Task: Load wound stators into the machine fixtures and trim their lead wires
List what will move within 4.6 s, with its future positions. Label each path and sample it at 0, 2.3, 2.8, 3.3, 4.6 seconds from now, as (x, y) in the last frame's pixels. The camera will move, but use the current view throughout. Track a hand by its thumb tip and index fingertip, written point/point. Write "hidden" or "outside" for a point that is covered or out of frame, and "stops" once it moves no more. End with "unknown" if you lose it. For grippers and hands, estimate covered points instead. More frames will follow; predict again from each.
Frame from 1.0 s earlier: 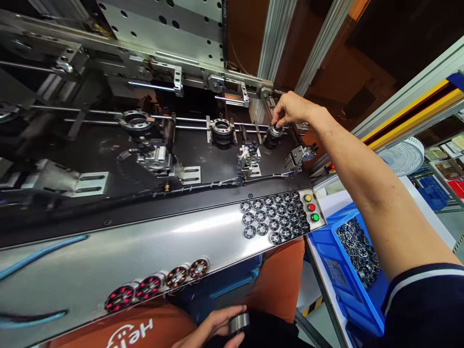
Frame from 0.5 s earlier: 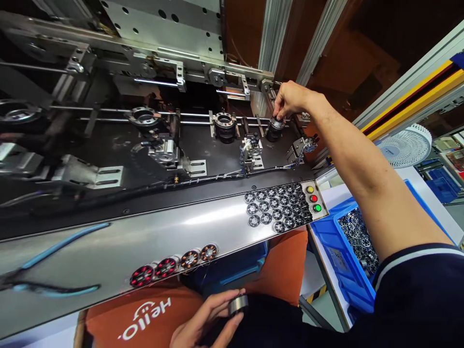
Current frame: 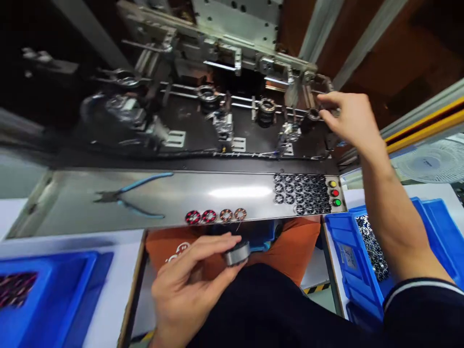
black and silver stator core: (314, 113) (270, 101) (289, 108) (311, 116) (311, 116)
black and silver stator core: (236, 253) (265, 105) stops
black and silver stator core: (279, 199) (279, 199) (279, 199) (277, 198) (253, 214)
black and silver stator core: (300, 210) (300, 210) (300, 210) (295, 200) (281, 221)
right hand: (313, 114)/(308, 103) (272, 103)/(270, 100) (276, 103)/(277, 103) (284, 202)/(290, 197) (275, 228)/(277, 218)

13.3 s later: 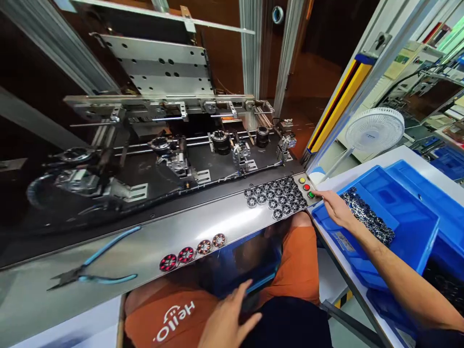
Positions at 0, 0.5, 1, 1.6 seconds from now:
left hand: (255, 318)/(250, 284) (250, 285)/(248, 271) (254, 275)/(250, 266) (257, 274)/(254, 266)
right hand: (325, 202)/(312, 194) (320, 203)/(309, 194) (319, 207)/(314, 224) (318, 211)/(321, 235)

